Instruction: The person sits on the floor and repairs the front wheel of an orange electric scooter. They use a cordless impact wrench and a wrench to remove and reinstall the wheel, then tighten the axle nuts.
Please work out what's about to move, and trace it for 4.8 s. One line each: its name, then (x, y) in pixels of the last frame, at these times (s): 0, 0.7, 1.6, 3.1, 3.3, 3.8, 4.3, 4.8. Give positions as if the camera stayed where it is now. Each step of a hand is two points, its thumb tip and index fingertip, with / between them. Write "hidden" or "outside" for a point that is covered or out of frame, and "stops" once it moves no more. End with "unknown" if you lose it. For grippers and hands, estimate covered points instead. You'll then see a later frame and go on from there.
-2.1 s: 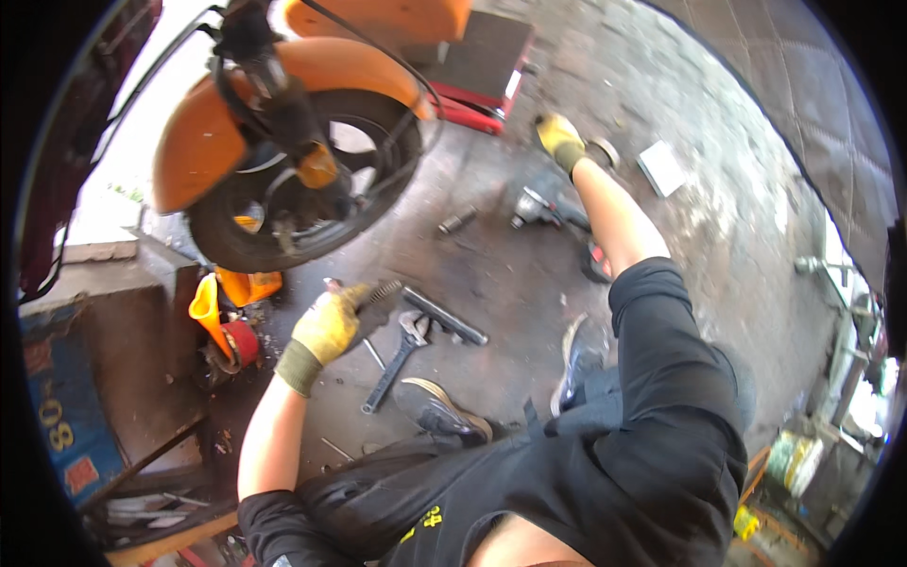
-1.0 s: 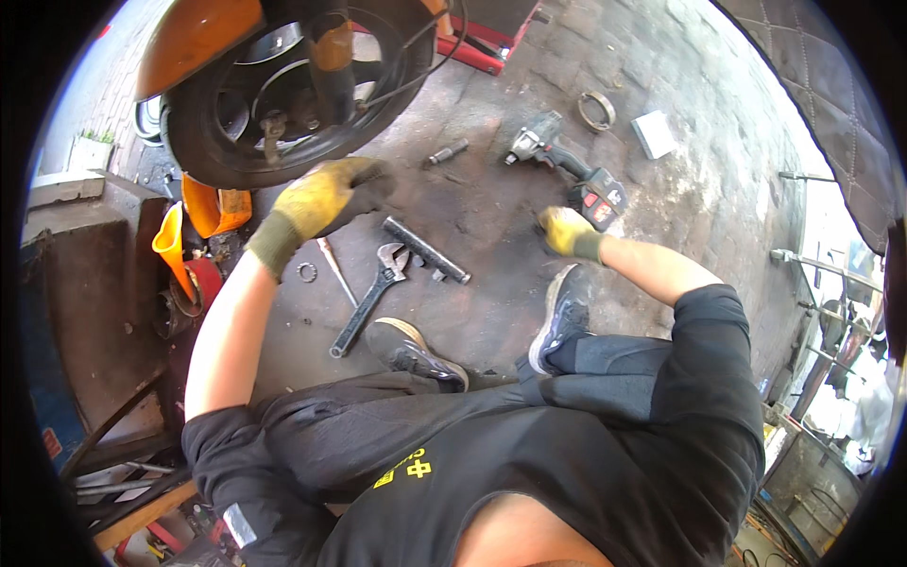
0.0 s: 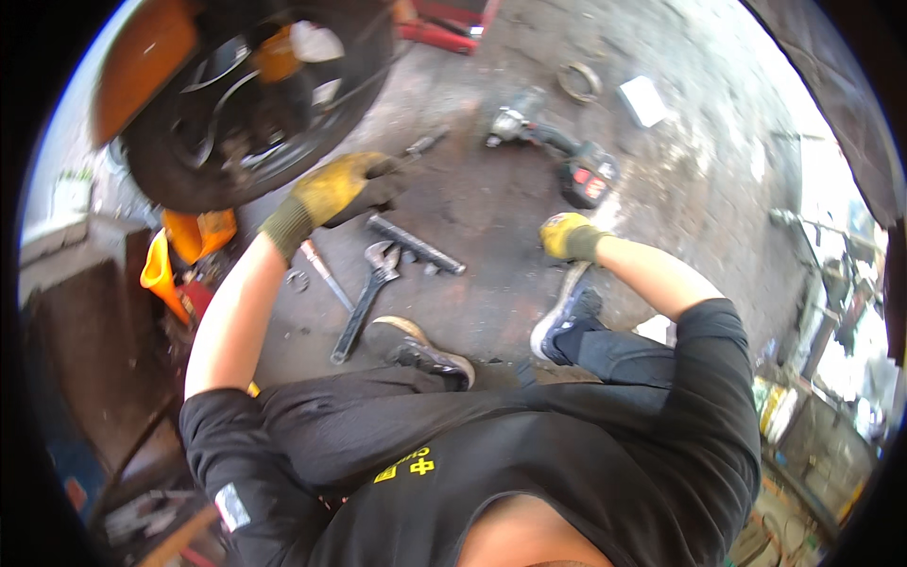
metal coil spring: (383, 167) (285, 232) (257, 219) (272, 249) (272, 250) (286, 188) (292, 179) (289, 166)
black brake cable with rod end: (319, 109) (319, 109) (312, 138) (299, 149) (298, 147) (301, 143) (306, 147) (314, 133)
left hand: (401, 187)/(401, 181) (309, 232)/(310, 242) (275, 228)/(271, 231) (279, 224)/(309, 218) (280, 223)/(308, 224) (296, 193)/(296, 189) (301, 186)/(306, 181) (269, 174)/(290, 171)
right hand: (547, 249)/(548, 245) (346, 243)/(349, 236) (283, 153)/(285, 171) (286, 149)/(285, 159) (287, 149)/(286, 159) (284, 152)/(285, 153) (282, 155)/(278, 166) (292, 138)/(284, 145)

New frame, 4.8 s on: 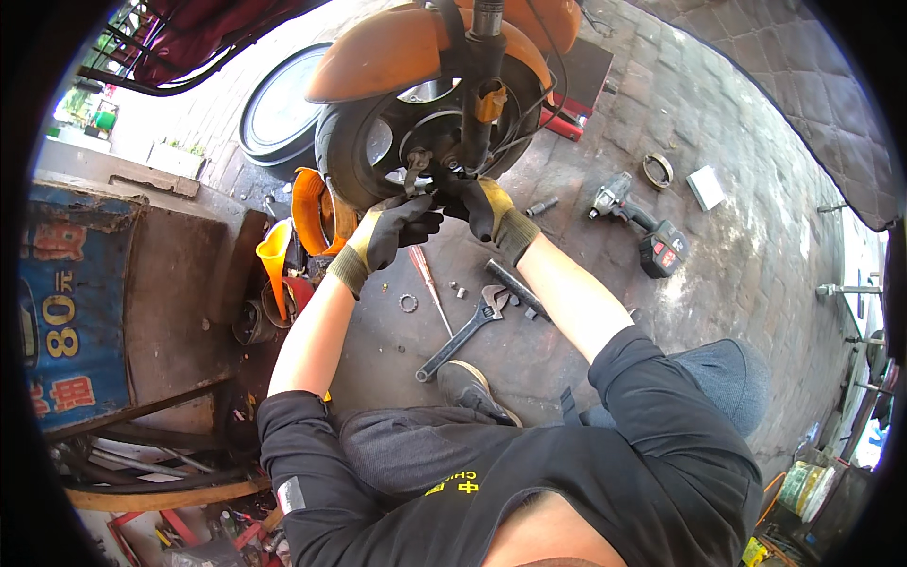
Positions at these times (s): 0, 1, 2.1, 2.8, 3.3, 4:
metal coil spring: (438, 196) (448, 188) (457, 183) (457, 190) (467, 180) hidden
black brake cable with rod end: (468, 174) (486, 168) (488, 161) (484, 164) (487, 158) (485, 170)
left hand: (424, 196)/(435, 202) (423, 203)/(429, 194) (432, 187)/(450, 192) (427, 196)/(445, 208) (420, 187)/(431, 182) (440, 179)/(447, 174)
right hand: (443, 175)/(431, 180) (497, 153)/(488, 153) (494, 166)/(485, 154) stops

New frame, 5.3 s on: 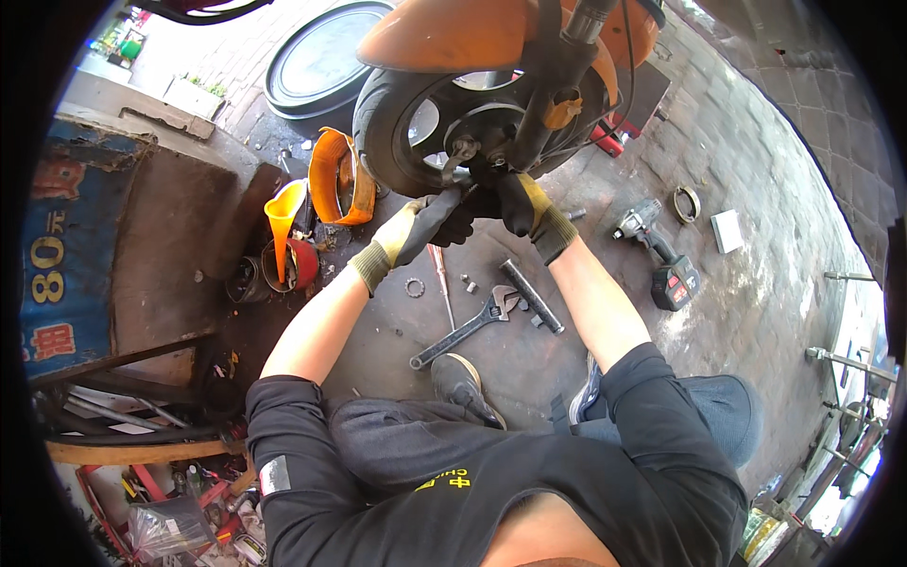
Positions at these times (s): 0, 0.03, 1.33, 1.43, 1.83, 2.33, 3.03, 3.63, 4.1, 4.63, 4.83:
black brake cable with rod end: (502, 177) (503, 174) (500, 171) (497, 172) (499, 173) (491, 173) (484, 174) (490, 173) (491, 174) (488, 176) (483, 175)
small metal barrel pin: (472, 286) (472, 286) (472, 286) (472, 286) (472, 286) (463, 288) (448, 183) (434, 176) (432, 172) (439, 180) hidden
metal brake lever arm: (453, 162) (453, 162) (453, 162) (453, 162) (453, 162) (453, 162) (452, 160) (435, 162) (433, 159) (439, 160) (440, 156)
left hand: (460, 197)/(468, 216) (459, 191)/(469, 216) (453, 186)/(454, 208) (453, 188)/(453, 211) (451, 299)/(433, 288) (449, 295)/(443, 296) (449, 197)/(443, 197) (433, 184)/(412, 179) (419, 187)/(413, 170) (421, 184)/(422, 166) (443, 183)/(427, 166)
right hand: (475, 164)/(452, 177) (475, 165)/(453, 179) (461, 186)/(451, 175) (467, 178)/(457, 176) (455, 178)/(455, 181) (454, 179)/(454, 183) (454, 186)/(455, 187) (455, 183)/(456, 189) stops

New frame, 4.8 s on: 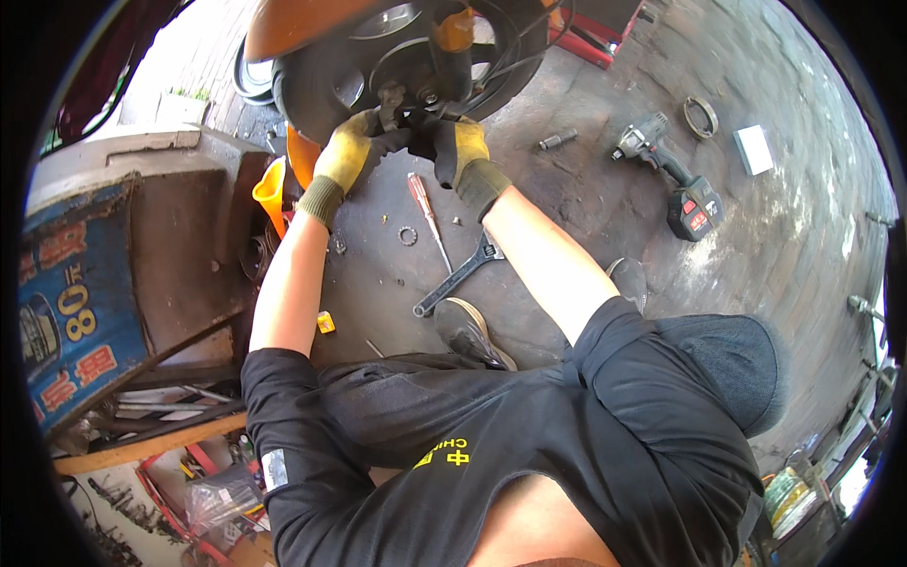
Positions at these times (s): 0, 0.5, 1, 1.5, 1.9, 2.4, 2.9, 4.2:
red-handled screwdriver: (431, 223) (431, 223) (431, 223) (431, 223) (431, 223) (431, 223) (433, 228) (279, 140)
metal brake lever arm: (388, 106) (378, 114) (374, 118) (380, 117) (386, 116) (404, 109) stops
left hand: (403, 131)/(391, 116) (381, 133)/(386, 117) (382, 144)/(387, 132) (394, 148)/(393, 135) (397, 143)/(393, 134) (417, 132)/(408, 126) (394, 180)/(388, 194) (222, 159)/(233, 135)
right hand: (414, 122)/(415, 121) (409, 118)/(404, 123) (410, 120)/(404, 118) (400, 138)/(398, 133) (409, 124)/(392, 118) (442, 120)/(420, 110) (431, 218)/(444, 213) (461, 129)/(452, 155)

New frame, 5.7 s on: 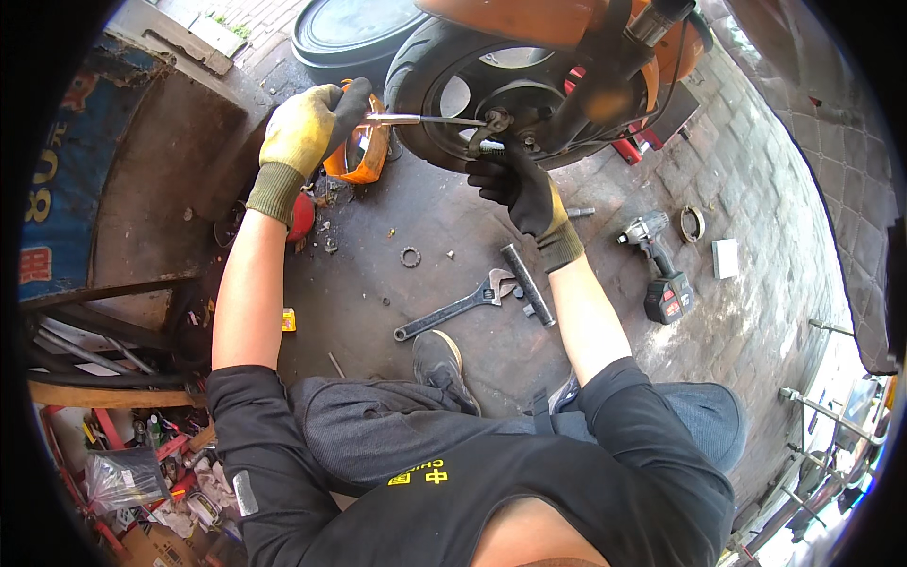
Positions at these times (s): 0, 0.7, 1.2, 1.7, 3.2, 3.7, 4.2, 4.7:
small metal adjuster nut: (451, 254) (451, 254) (448, 256) (449, 173) hidden hidden hidden hidden
left hand: (367, 85)/(344, 116) (361, 94)/(344, 119) (368, 95)/(341, 122) (365, 92)/(345, 120) (353, 100)/(329, 112) stops
right hand: (513, 145)/(483, 150) (470, 191)/(458, 211) (446, 253)/(453, 248) (444, 175)/(431, 173) (446, 137)/(439, 133) (449, 139)/(437, 131) (446, 133)/(436, 129) (452, 141)/(440, 125)

